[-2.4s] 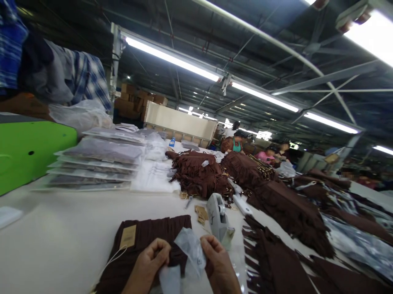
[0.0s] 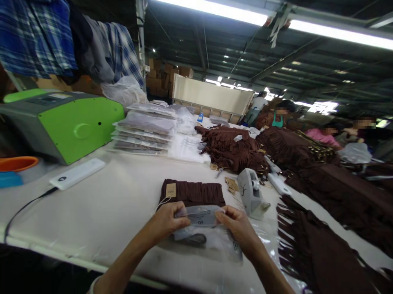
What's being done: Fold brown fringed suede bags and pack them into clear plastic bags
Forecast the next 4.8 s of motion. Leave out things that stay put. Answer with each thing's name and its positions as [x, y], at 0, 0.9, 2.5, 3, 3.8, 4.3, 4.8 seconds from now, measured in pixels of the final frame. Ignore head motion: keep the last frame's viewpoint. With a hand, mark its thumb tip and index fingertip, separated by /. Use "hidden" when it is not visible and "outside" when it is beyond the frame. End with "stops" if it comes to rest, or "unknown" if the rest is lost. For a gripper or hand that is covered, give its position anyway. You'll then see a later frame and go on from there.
small clear plastic bag: [201, 222] [193, 204] stops
left hand: [188, 222]/[182, 222] [177, 193]/[176, 189] [186, 174]/[192, 170] [181, 158]/[187, 157] [187, 154]/[189, 156] [187, 155]/[184, 157] [189, 161]/[185, 165]
right hand: [218, 214]/[219, 221] [223, 200]/[227, 205] unknown

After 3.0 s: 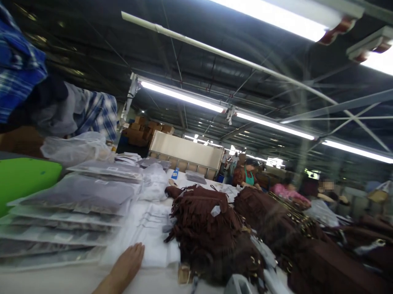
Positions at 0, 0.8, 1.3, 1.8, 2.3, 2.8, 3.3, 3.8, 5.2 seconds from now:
large clear printed plastic bag: [147, 233] [147, 233] [147, 233] [144, 230] [148, 231] [148, 233] [147, 241] [146, 240] [158, 244]
left hand: [131, 260]/[144, 253] [143, 251]/[145, 257] [142, 255]/[136, 261] [141, 277]/[130, 290] [149, 251]/[146, 263] [145, 248]/[146, 264] [132, 271]/[128, 281] [138, 265]/[135, 277] [131, 261]/[146, 239]

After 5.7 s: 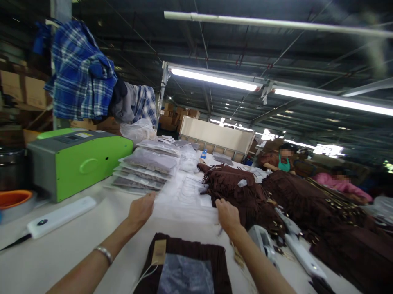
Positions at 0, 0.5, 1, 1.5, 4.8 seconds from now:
large clear printed plastic bag: [184, 198] [193, 199] [194, 205] [196, 210] [197, 286]
left hand: [150, 203]/[155, 199] [166, 183]/[162, 185] [174, 211]/[166, 219] [165, 223]/[168, 223] [133, 283]/[136, 275]
right hand: [221, 208]/[216, 209] [226, 203]/[233, 203] [219, 229]/[229, 232] [222, 244]/[231, 247] unknown

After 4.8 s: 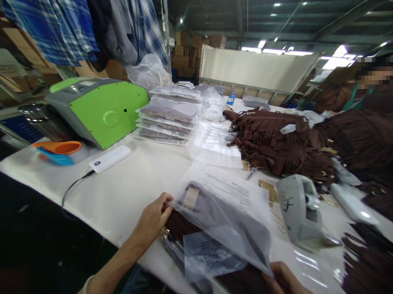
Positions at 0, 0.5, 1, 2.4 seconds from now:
brown fringed suede bag with tag: [215, 238] [215, 238] [216, 209] [206, 188]
small clear plastic bag: [214, 255] [214, 255] [213, 207] [210, 190]
large clear printed plastic bag: [224, 214] [213, 222] [216, 209] [202, 194]
left hand: [170, 205]/[172, 200] [154, 244]/[144, 256] [176, 213]/[168, 218] [164, 214]/[164, 211]

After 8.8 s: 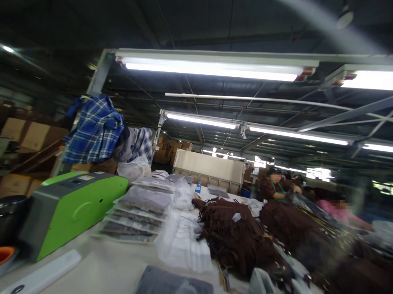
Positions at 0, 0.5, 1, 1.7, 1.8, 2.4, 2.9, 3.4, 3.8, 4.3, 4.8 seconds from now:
brown fringed suede bag with tag: [175, 283] [175, 283] [175, 283] [175, 283] [175, 283] [175, 283] [175, 283] [175, 283] [175, 283] [175, 283] outside
small clear plastic bag: [185, 287] [185, 287] [185, 287] [185, 287] [185, 287] [185, 287] [185, 287] [185, 287] [185, 287] [185, 287] outside
large clear printed plastic bag: [175, 282] [175, 282] [175, 282] outside outside outside outside outside outside outside outside

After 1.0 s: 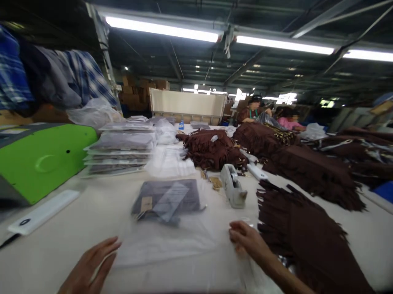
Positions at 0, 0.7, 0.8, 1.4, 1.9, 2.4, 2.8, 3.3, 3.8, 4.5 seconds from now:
large clear printed plastic bag: [169, 219] [164, 222] [165, 224] [165, 224] [166, 224] [167, 223] [166, 223] [165, 216] [170, 204] [169, 207]
left hand: [118, 259]/[125, 246] [206, 219]/[208, 223] [207, 218]/[208, 222] [206, 222]/[212, 215] [119, 221]/[118, 230] [118, 248]/[119, 233] [95, 261]/[117, 238] [115, 246]/[124, 243] [129, 205]/[131, 210] [176, 225]/[175, 228]
right hand: [229, 234]/[229, 231] [214, 240]/[218, 247] [217, 244]/[215, 253] [206, 235]/[213, 238] [207, 226]/[220, 238] [213, 234]/[215, 232] [224, 237]/[213, 227] [210, 220]/[209, 221] [204, 194]/[205, 201] [203, 202]/[205, 207]

